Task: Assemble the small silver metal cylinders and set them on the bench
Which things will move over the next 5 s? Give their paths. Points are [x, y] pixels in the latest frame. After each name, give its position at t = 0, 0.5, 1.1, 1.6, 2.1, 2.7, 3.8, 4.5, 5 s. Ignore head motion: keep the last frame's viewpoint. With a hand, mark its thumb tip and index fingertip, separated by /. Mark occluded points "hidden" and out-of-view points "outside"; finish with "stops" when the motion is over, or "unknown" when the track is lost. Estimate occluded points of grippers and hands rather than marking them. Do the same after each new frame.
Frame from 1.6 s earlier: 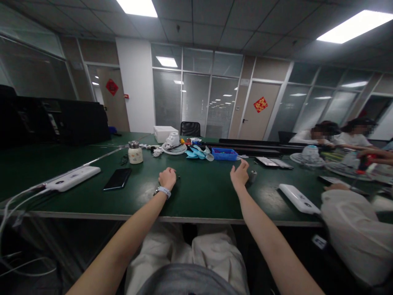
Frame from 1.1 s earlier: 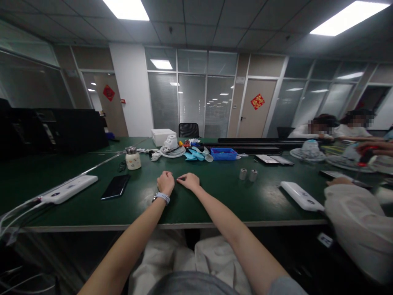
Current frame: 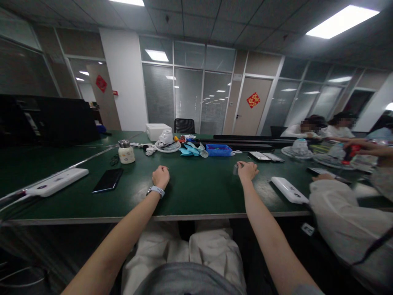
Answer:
small silver metal cylinder: [246, 170] [246, 170] [232, 159] [180, 171] [188, 171] [190, 171] [239, 159] [243, 167] [245, 172]
left hand: [164, 168]/[167, 169] [164, 168]/[167, 169] [168, 168]/[169, 169] [179, 167]/[180, 168] [177, 171]/[174, 172] [164, 162]/[157, 159] [161, 162]/[162, 167] stops
right hand: [240, 163]/[240, 163] [244, 168]/[253, 163] [228, 156]/[231, 153] [177, 174]/[176, 172] [184, 173]/[187, 168] [187, 170]/[188, 170] [237, 157]/[244, 155] [239, 164]/[248, 156] [171, 176]/[175, 174]

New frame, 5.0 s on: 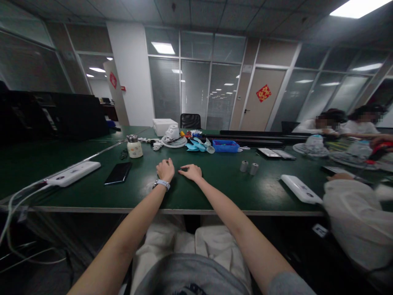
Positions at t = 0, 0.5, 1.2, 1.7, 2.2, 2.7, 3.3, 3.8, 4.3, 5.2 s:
small silver metal cylinder: [244, 166] [244, 166] [244, 166] [244, 166] [220, 166] [195, 165] [190, 165] [196, 165] stops
left hand: [170, 159]/[170, 162] [170, 162]/[171, 163] [171, 163]/[171, 163] [171, 163]/[172, 163] [171, 163]/[172, 164] [185, 161]/[184, 160] [189, 161]/[188, 160] [183, 169]/[181, 168] [175, 162]/[177, 167] [176, 163]/[177, 168]
right hand: [178, 170]/[181, 169] [240, 155]/[240, 153] [257, 161]/[257, 162] [255, 160]/[258, 156] [244, 163]/[247, 157] [191, 164]/[195, 154] [188, 169]/[190, 158] [192, 169]/[197, 157] [192, 170]/[195, 165] [195, 166]/[203, 159]

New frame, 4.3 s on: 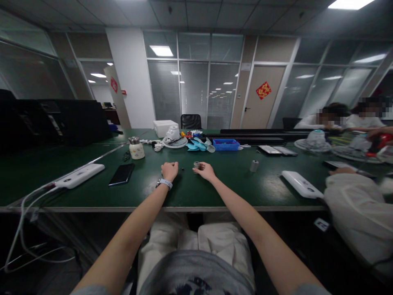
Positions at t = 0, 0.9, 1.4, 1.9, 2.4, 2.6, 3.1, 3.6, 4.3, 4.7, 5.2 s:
small silver metal cylinder: [197, 166] [198, 166] [228, 157] [241, 161] stops
small silver metal cylinder: [254, 166] [254, 166] [254, 166] [254, 166] [254, 166] [254, 166] [254, 166] hidden hidden [255, 164] [224, 156]
right hand: [193, 170]/[196, 164] [195, 166]/[203, 159] [224, 157]/[232, 154] [237, 163]/[246, 158] [190, 165]/[191, 163] [180, 167]/[184, 166] [213, 155]/[213, 155] [246, 155]/[244, 157] [251, 157]/[257, 152] [250, 166]/[259, 164] [219, 156]/[224, 152]

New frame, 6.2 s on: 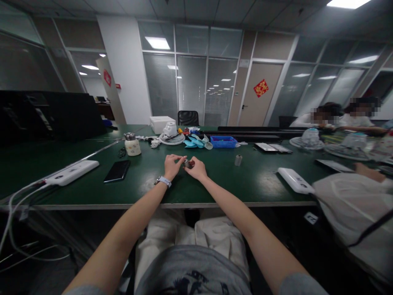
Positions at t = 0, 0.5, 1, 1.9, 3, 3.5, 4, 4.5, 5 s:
small silver metal cylinder: [189, 164] [193, 162] [195, 162] [197, 163] [199, 158] [200, 160] stops
left hand: [185, 157]/[184, 159] [181, 159]/[178, 163] [184, 165]/[181, 167] [174, 162]/[178, 167] stops
right hand: [184, 168]/[190, 165] [190, 165]/[195, 163] [192, 167]/[198, 164] [192, 168]/[194, 161] [199, 157]/[199, 158] [200, 155]/[200, 156] [196, 157]/[197, 157] [200, 156]/[198, 158] [202, 157]/[199, 159]

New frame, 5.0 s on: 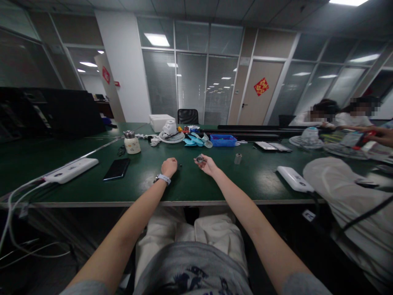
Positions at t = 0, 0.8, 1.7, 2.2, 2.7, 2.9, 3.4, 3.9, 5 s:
small silver metal cylinder: [200, 160] [203, 160] [198, 157] [199, 157] [246, 152] [254, 158] stops
right hand: [201, 155]/[198, 157] [204, 156]/[201, 157] [193, 162]/[196, 154] [195, 160]/[198, 151] [245, 153]/[251, 148] [251, 160]/[258, 156] [247, 155]/[258, 149] [177, 166]/[179, 165] [256, 157]/[255, 155]

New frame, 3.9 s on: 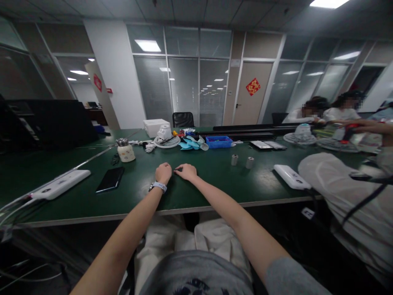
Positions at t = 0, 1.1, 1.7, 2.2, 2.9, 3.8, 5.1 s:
small silver metal cylinder: [234, 160] [234, 160] [234, 160] [234, 158] [188, 166] [187, 167] [197, 165]
left hand: [167, 168]/[171, 169] [167, 168]/[172, 168] [167, 168]/[172, 168] [168, 168]/[172, 169] [181, 163]/[182, 163] [178, 162]/[176, 164] [171, 166]/[172, 168]
right hand: [173, 172]/[176, 171] [252, 157]/[251, 155] [252, 154]/[254, 151] [230, 160]/[239, 154] [185, 168]/[184, 164] [182, 171]/[184, 167] [199, 157]/[191, 159]

